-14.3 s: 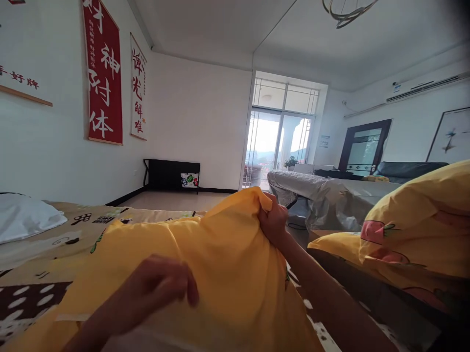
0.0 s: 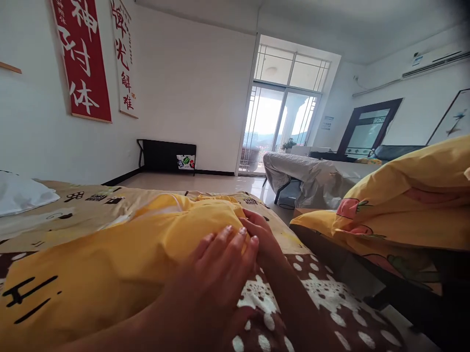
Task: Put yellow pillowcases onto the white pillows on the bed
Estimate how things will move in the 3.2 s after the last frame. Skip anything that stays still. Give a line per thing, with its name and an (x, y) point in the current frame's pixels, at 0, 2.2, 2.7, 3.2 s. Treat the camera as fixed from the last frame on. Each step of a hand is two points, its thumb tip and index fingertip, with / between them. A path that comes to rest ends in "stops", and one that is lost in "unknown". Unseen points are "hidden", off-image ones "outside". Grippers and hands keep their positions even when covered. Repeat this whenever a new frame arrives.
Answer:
pillow in yellow rabbit-print pillowcase: (132, 269) (190, 171) hidden hidden
right hand: (232, 210)/(228, 211) (275, 94)/(284, 90) unknown

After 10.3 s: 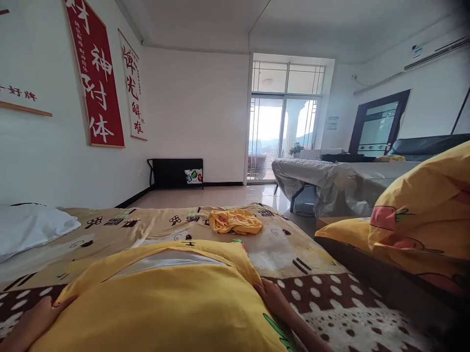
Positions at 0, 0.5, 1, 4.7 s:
pillow in yellow rabbit-print pillowcase: hidden (168, 297) (174, 257) (175, 255)

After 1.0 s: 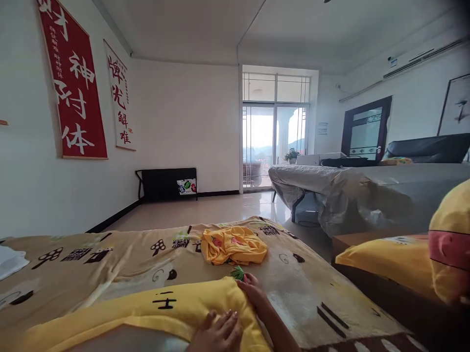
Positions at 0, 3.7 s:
pillow in yellow rabbit-print pillowcase: (140, 325) (131, 339)
right hand: (232, 278)/(235, 277) (240, 294)/(230, 289)

